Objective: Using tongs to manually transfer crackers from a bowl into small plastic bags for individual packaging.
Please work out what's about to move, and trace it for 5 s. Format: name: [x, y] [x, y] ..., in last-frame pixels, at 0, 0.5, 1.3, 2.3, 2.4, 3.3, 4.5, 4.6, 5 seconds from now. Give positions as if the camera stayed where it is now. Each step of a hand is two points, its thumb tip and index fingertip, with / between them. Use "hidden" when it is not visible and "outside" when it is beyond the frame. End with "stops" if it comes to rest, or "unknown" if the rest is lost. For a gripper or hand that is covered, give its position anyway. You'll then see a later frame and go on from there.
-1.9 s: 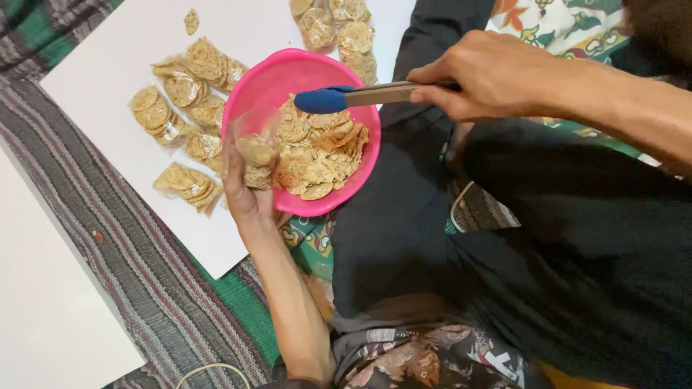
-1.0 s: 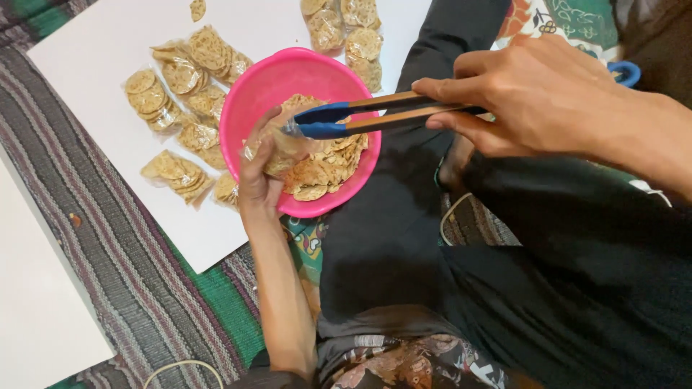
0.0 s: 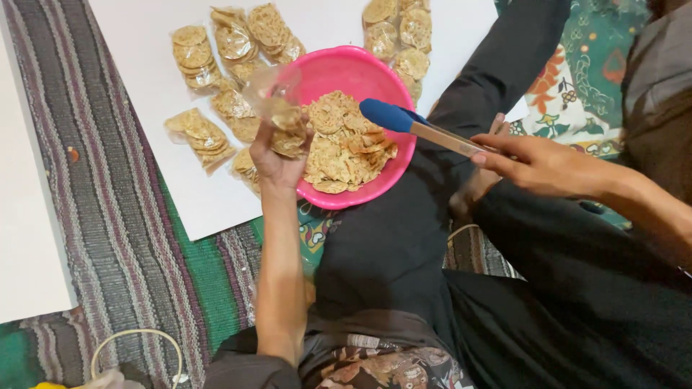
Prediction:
metal tongs with blue tips: [443, 137] [440, 120] [450, 94] [430, 69] [437, 71] [445, 127] [443, 128] [450, 117] [467, 109]
clear plastic bag of crackers: [280, 112] [305, 124] [323, 135] [381, 139] [360, 130] [282, 126] [299, 123] stops
golden cracker: hidden hidden hidden hidden hidden hidden hidden [351, 85] [340, 69]
left hand: [270, 119]/[281, 93] [290, 132]/[299, 96] [308, 139]/[309, 121] [360, 145]/[357, 129] [339, 137]/[343, 124] [263, 127]/[272, 128] [274, 135]/[285, 116] [276, 135]/[288, 114] [278, 135]/[293, 117]
right hand: [484, 161]/[480, 143] [477, 144]/[474, 126] [452, 118]/[467, 148] [438, 145]/[439, 123] [442, 138]/[446, 123] [448, 135]/[453, 99] [486, 156]/[473, 130] [494, 147]/[482, 125] [519, 146]/[507, 111]

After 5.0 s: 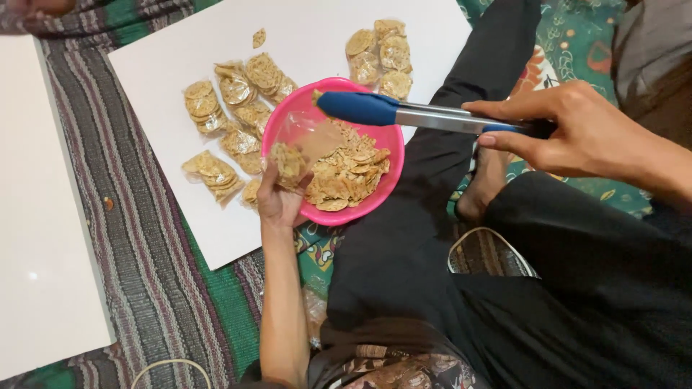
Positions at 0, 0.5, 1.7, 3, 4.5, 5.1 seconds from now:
metal tongs with blue tips: [438, 118] [440, 117] [444, 131] [431, 113] [411, 137] [427, 106]
golden cracker: [317, 98] [324, 108] [327, 130] hidden hidden hidden
right hand: [491, 146]/[476, 115] [497, 143]/[480, 112] [501, 155]/[479, 120] [459, 142]/[474, 123] [418, 153]/[430, 135] [471, 122]/[469, 91]

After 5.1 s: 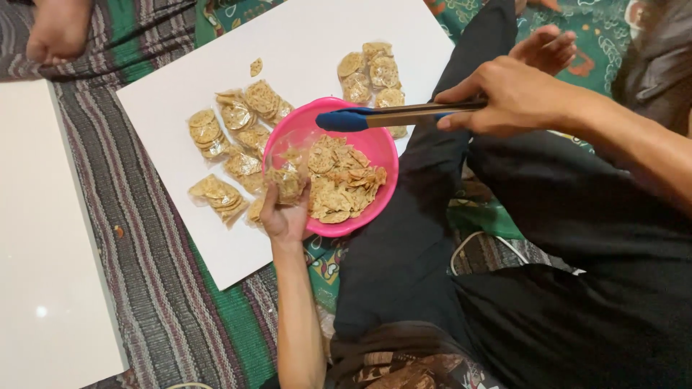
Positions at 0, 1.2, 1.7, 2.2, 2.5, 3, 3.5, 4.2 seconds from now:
metal tongs with blue tips: [409, 113] [395, 92] [404, 117] [419, 149] [413, 156] [407, 135] [416, 99] [397, 107]
small bunch of golden crackers: hidden hidden hidden hidden hidden hidden [319, 107] [293, 122]
left hand: [275, 185]/[279, 166] [271, 175]/[278, 156] [272, 180]/[277, 162] [276, 182]/[280, 166] [276, 182]/[282, 166] [272, 175]/[277, 153] [259, 187]/[272, 168] [278, 175]/[290, 156]
right hand: [449, 124]/[446, 98] [437, 103]/[460, 129] [436, 126]/[456, 149] [428, 168]/[432, 134] [416, 169]/[424, 143] [441, 139]/[442, 129] [465, 113]/[462, 97] [451, 128]/[441, 98]

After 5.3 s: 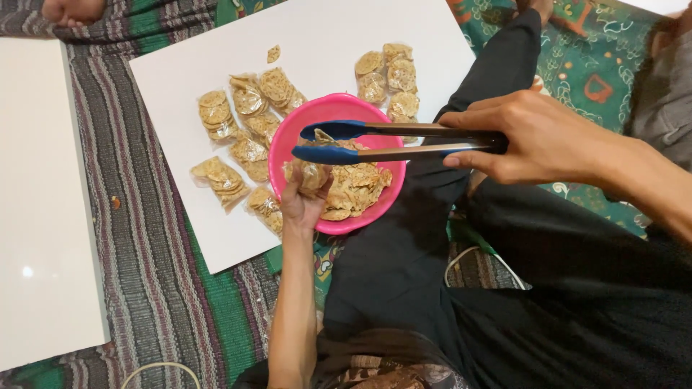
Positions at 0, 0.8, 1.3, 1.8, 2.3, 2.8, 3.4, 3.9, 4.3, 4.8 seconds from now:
metal tongs with blue tips: [409, 140] [401, 116] [413, 101] [390, 100] [398, 92] [422, 128] [419, 148] [409, 149] [412, 142] [422, 140]
clear plastic bag of crackers: [308, 173] [305, 170] [306, 170] [367, 174] [374, 179] [279, 184] [268, 186] [270, 187] [279, 180] [287, 175]
left hand: [297, 168]/[307, 151] [283, 178]/[290, 146] [271, 175]/[288, 139] [332, 183]/[350, 146] [350, 175]/[365, 153] [269, 195]/[280, 164] [257, 196]/[269, 173] [255, 198]/[269, 174] [262, 191]/[274, 174] [263, 192]/[279, 165]
right hand: [457, 164]/[453, 123] [455, 145]/[453, 116] [419, 155]/[436, 154] [400, 167]/[403, 155] [399, 152]/[400, 137] [435, 117]/[447, 169] [426, 158]/[448, 153] [413, 160]/[429, 149] [440, 151]/[442, 136] [475, 157]/[469, 141]

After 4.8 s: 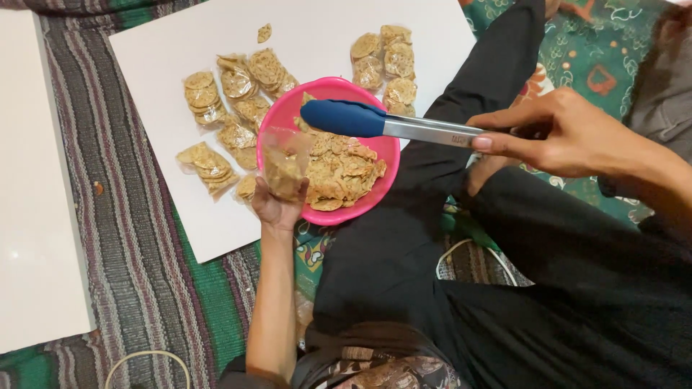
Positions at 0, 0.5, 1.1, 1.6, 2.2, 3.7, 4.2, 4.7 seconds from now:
metal tongs with blue tips: [427, 130] [422, 136] [422, 146] [424, 133] [423, 159] [440, 143] [466, 140] [454, 165]
clear plastic bag of crackers: [285, 164] [293, 171] [293, 177] [295, 165] [294, 154] [298, 160] [286, 155] [305, 165]
golden cracker: [307, 103] [293, 126] hidden hidden hidden hidden hidden hidden
left hand: [261, 181]/[276, 154] [275, 184]/[285, 143] [275, 186]/[285, 139] [280, 172]/[250, 142] [277, 154]/[251, 135] [285, 170]/[270, 137] [268, 162]/[256, 115] [305, 176]/[302, 121]
right hand: [482, 149]/[476, 131] [485, 151]/[481, 124] [478, 160]/[476, 126] [457, 161]/[472, 147] [426, 157]/[433, 142] [468, 156]/[472, 143] [527, 155]/[508, 121] [505, 178]/[487, 151]

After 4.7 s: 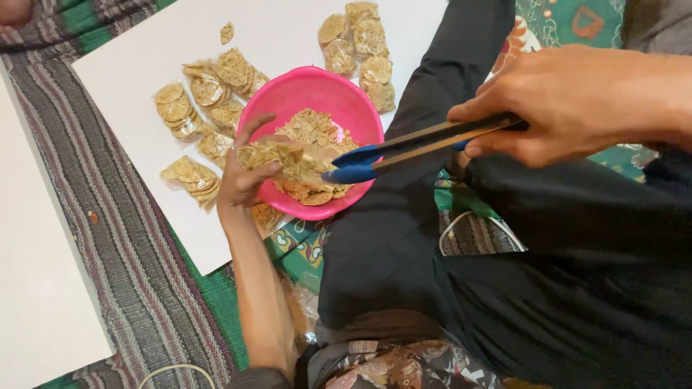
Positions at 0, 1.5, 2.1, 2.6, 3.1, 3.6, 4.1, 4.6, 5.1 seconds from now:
metal tongs with blue tips: [432, 140] [406, 123] [407, 135] [397, 118] [398, 103] [400, 53] [384, 79] [372, 94] [377, 49]
clear plastic bag of crackers: [281, 159] [212, 185] [244, 158] [253, 158] [258, 159] [266, 147] [258, 147] [260, 143] [286, 148]
small bunch of golden crackers: hidden hidden hidden hidden hidden [278, 72] [267, 112] [253, 134] hidden
left hand: [281, 170]/[271, 113] [235, 192]/[244, 131] [227, 167]/[250, 142] [240, 167]/[256, 141] [238, 169]/[257, 147] [243, 157]/[262, 136] [236, 156]/[252, 132] [235, 156]/[253, 133] [265, 164]/[263, 112]
right hand: [486, 148]/[466, 121] [437, 130]/[475, 132] [414, 148]/[423, 121] [408, 125]/[416, 105] [432, 103]/[422, 82] [468, 64]/[461, 41] [457, 82]/[444, 59] [444, 100]/[431, 72] [442, 69]/[441, 76]

